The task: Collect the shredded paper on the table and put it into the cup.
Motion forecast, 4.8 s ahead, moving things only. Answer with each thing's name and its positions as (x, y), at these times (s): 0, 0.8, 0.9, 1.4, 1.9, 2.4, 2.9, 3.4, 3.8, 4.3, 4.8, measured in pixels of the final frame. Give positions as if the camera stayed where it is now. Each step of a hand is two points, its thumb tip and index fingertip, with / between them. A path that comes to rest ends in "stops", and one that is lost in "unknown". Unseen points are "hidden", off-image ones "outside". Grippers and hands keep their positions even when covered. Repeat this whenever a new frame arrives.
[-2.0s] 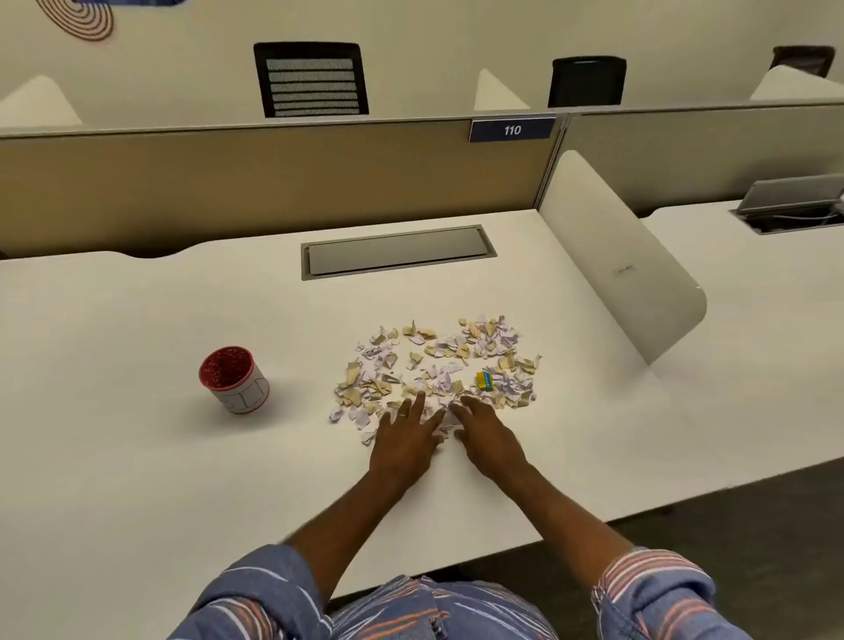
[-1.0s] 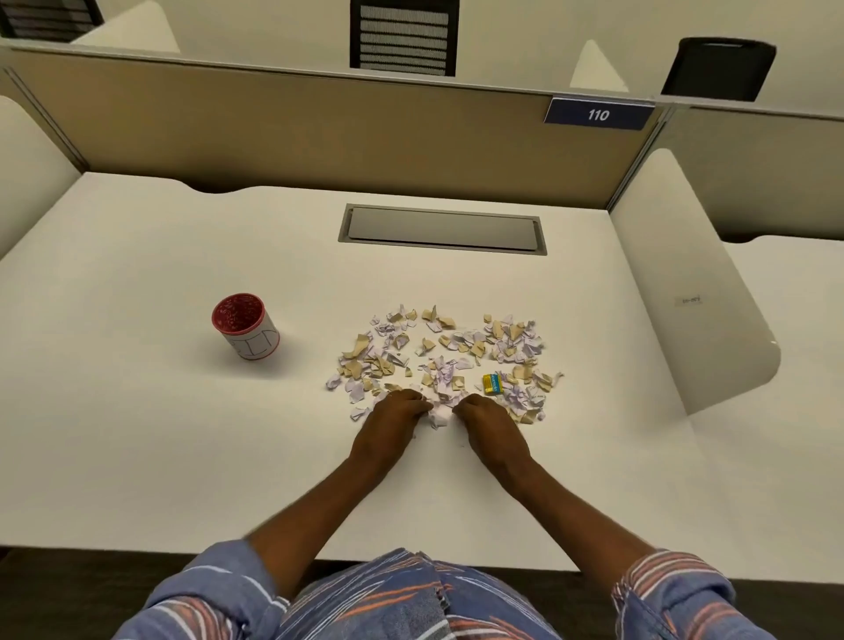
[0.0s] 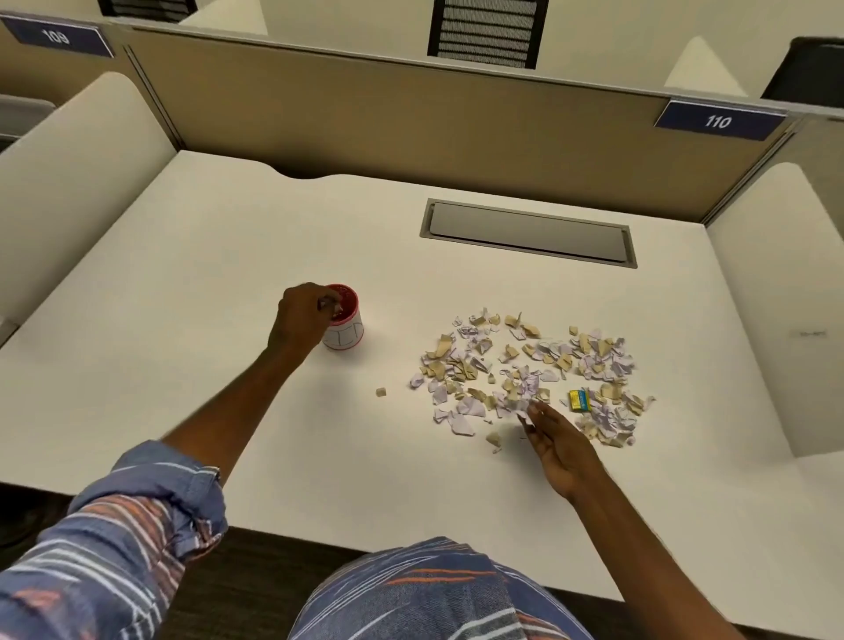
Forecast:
shredded paper scraps: (527, 417) (330, 305) (329, 306) (522, 367) (522, 367) (522, 367) (500, 409) (429, 375) (327, 317) (329, 289) (325, 285)
left hand: (330, 307)/(336, 299) (318, 301)/(332, 285) (313, 302)/(326, 286) (343, 328)/(347, 314) (410, 412)/(403, 387) (480, 422)/(476, 378) (466, 415)/(475, 407) (426, 376)/(421, 367) (338, 324)/(332, 314) (333, 285)/(329, 285) (328, 281)/(326, 275)
right hand: (532, 411)/(531, 402) (340, 302)/(339, 293) (347, 302)/(337, 291) (376, 319)/(383, 315) (504, 433)/(491, 407) (521, 422)/(514, 413) (525, 417)/(522, 409) (498, 407)/(495, 395) (407, 346)/(404, 336) (350, 296)/(363, 281) (342, 287)/(340, 280)

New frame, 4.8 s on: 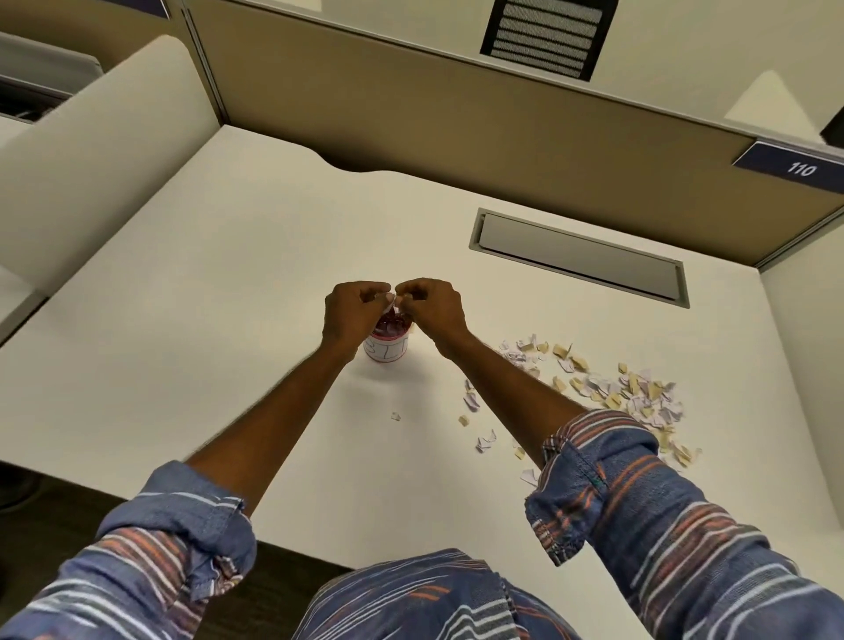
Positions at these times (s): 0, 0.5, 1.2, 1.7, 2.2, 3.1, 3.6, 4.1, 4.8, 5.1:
shredded paper scraps: (393, 303) (389, 320) (597, 388) (597, 388) (549, 432) (590, 492) (567, 490) (570, 471) (521, 410) (483, 367)
left hand: (388, 295)/(384, 286) (381, 292)/(381, 280) (396, 343)/(400, 332) (407, 416)/(415, 409) (522, 479)/(503, 404) (526, 490)/(534, 449) (501, 484)/(509, 469) (503, 451)/(508, 443) (413, 297)/(412, 290) (391, 313)/(403, 305)
right hand: (402, 302)/(399, 294) (427, 294)/(421, 288) (438, 346)/(411, 319) (477, 407)/(465, 395) (534, 466)/(551, 424) (564, 506)/(586, 457) (567, 505)/(549, 475) (569, 464)/(562, 452) (512, 408)/(513, 397) (480, 371)/(479, 361)

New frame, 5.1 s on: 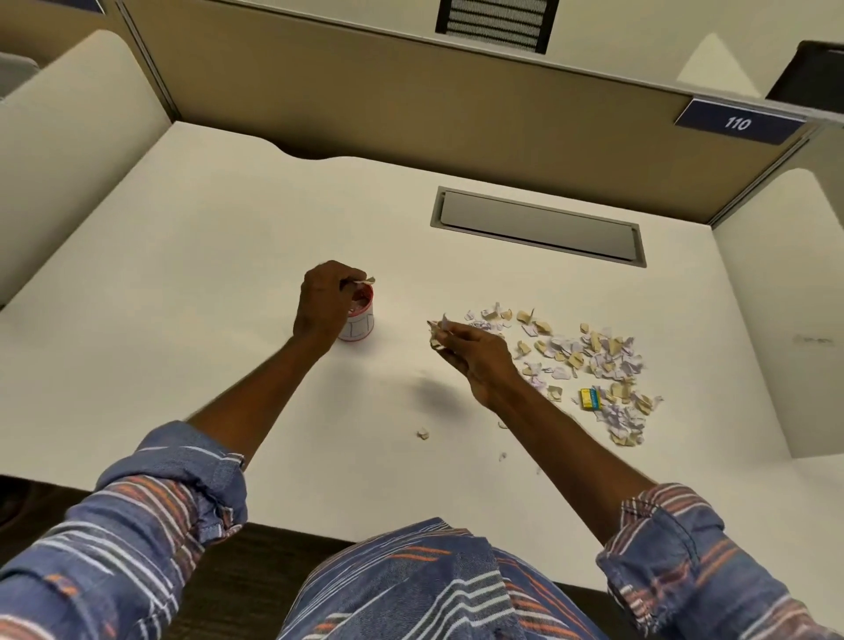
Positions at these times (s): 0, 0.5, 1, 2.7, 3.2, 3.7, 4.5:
shredded paper scraps: (439, 331) (369, 283) (330, 283) (558, 364) (558, 364) (536, 455) (422, 324)
left hand: (349, 289)/(361, 280) (334, 286)/(352, 272) (327, 280)/(334, 267) (487, 396)/(494, 387) (481, 396)/(490, 358) (475, 399)/(474, 402) (417, 320)/(418, 312)
right hand: (438, 336)/(438, 328) (369, 287)/(371, 281) (341, 282)/(342, 276) (514, 437)/(518, 407) (550, 491)/(537, 453) (552, 491)/(539, 468) (497, 394)/(495, 388)

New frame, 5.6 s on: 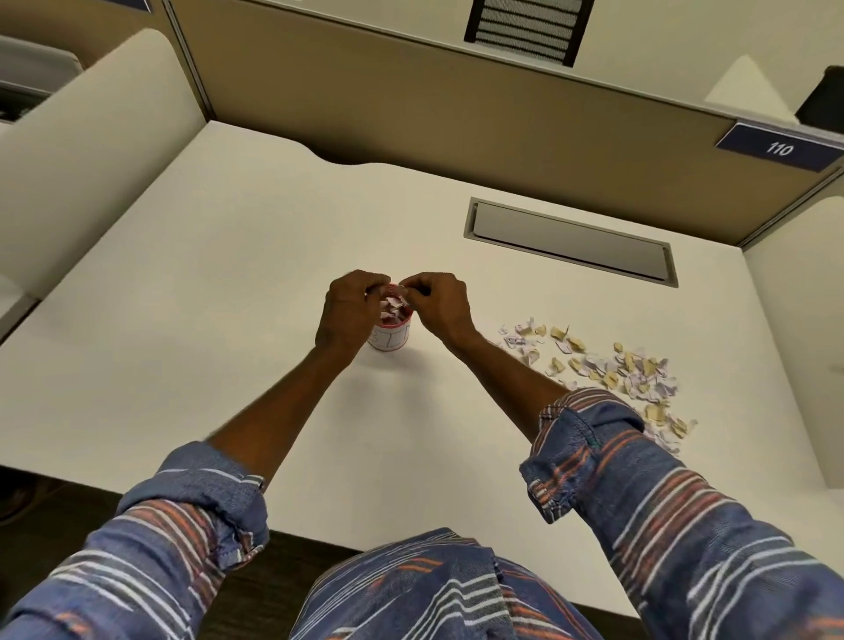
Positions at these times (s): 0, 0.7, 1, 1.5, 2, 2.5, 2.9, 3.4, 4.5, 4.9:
shredded paper scraps: (393, 305) (614, 380) (614, 380) (626, 389) (637, 418) (657, 424) (651, 420) (639, 388) (448, 303) (388, 296)
small yellow and blue piece: (624, 419) (624, 419) (624, 419) (614, 414) (608, 418) (625, 420) (618, 412) (592, 382) (437, 307) (393, 298)
left hand: (378, 286)/(384, 280) (438, 321)/(441, 314) (512, 396)/(511, 362) (555, 454)/(554, 389) (583, 425)/(578, 375) (588, 413)/(583, 397) (575, 403)/(579, 400) (523, 348)/(516, 338) (377, 295)/(393, 282) (372, 299)/(380, 279)
right hand: (408, 291)/(405, 289) (503, 359)/(496, 354) (642, 424)/(657, 411) (621, 424)/(635, 398) (625, 428)/(614, 411) (642, 427)/(637, 413) (633, 420)/(632, 404) (598, 398)/(603, 377) (443, 318)/(446, 296) (392, 305)/(388, 288)

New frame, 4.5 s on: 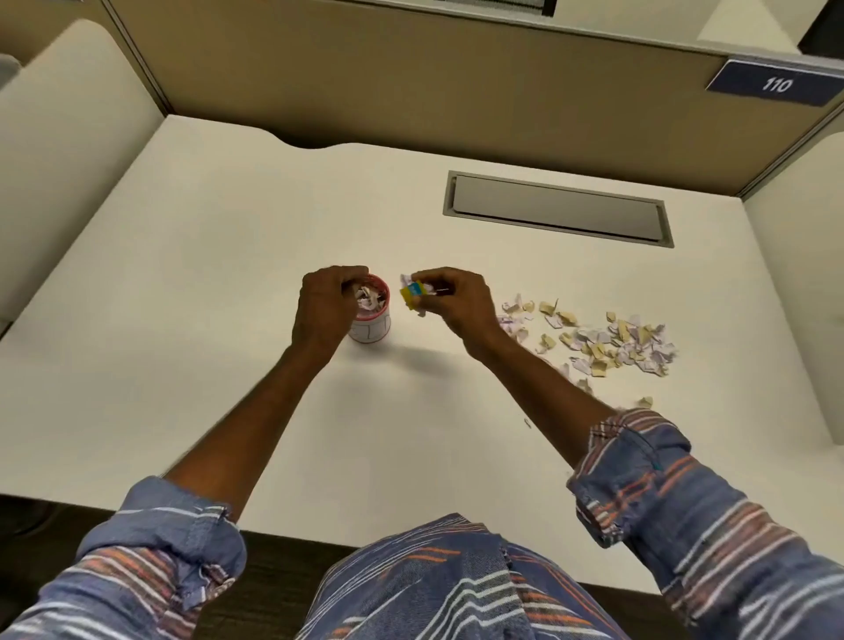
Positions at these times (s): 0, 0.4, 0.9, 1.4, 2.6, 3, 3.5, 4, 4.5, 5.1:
shredded paper scraps: (414, 292) (352, 289) (351, 295) (599, 340) (583, 343) (583, 347) (574, 339) (526, 325) (545, 369) (575, 390)
small yellow and blue piece: (411, 294) (365, 289) (358, 301) (369, 309) stops
left hand: (346, 287)/(362, 272) (342, 292)/(349, 270) (338, 288)/(342, 267) (366, 298)/(377, 291) (367, 304)/(374, 302) (370, 307)/(367, 301) (364, 303)/(377, 300) (364, 304)/(373, 301) (473, 321)/(479, 302) (546, 403)/(547, 367)
right hand: (416, 306)/(418, 282) (363, 296)/(358, 278) (369, 282)/(363, 271) (445, 287)/(439, 281) (581, 354)/(574, 345) (580, 356)/(573, 347) (562, 341)/(562, 330) (498, 340)/(501, 309) (550, 375)/(541, 358) (606, 417)/(630, 384)

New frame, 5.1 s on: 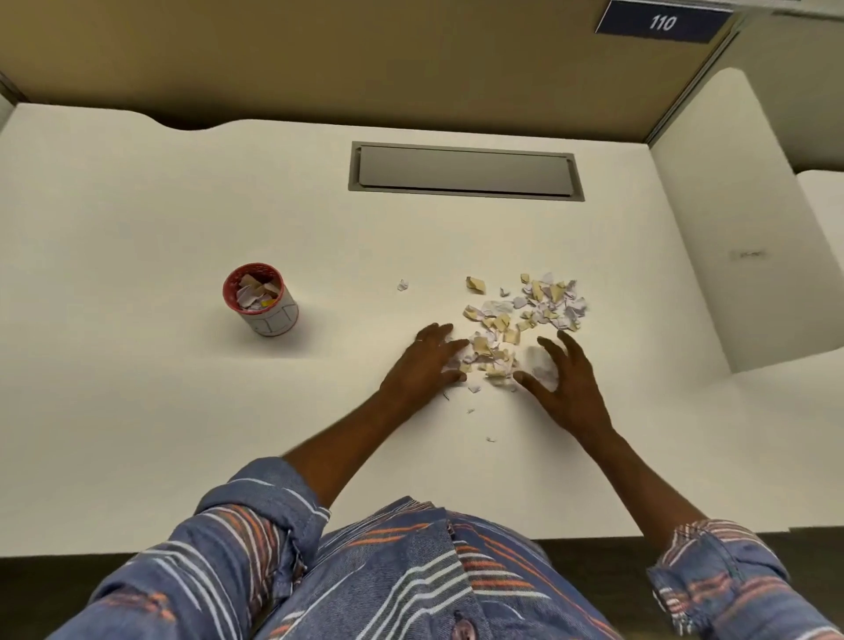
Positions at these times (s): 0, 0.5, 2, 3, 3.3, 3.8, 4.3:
shredded paper scraps: (491, 356) (464, 371) (416, 308) (253, 284) (509, 311) stops
left hand: (462, 373)/(462, 337) (457, 366)/(463, 366) (241, 286)/(257, 271) (204, 275)/(221, 256) (252, 291)/(269, 286) (260, 299)/(273, 286) (314, 304)/(326, 296)
right hand: (519, 379)/(541, 343) (490, 384)/(470, 356) (408, 316)/(409, 311) (256, 280)/(249, 269) (307, 260)/(319, 259) (378, 348)/(383, 316) (531, 402)/(526, 385)

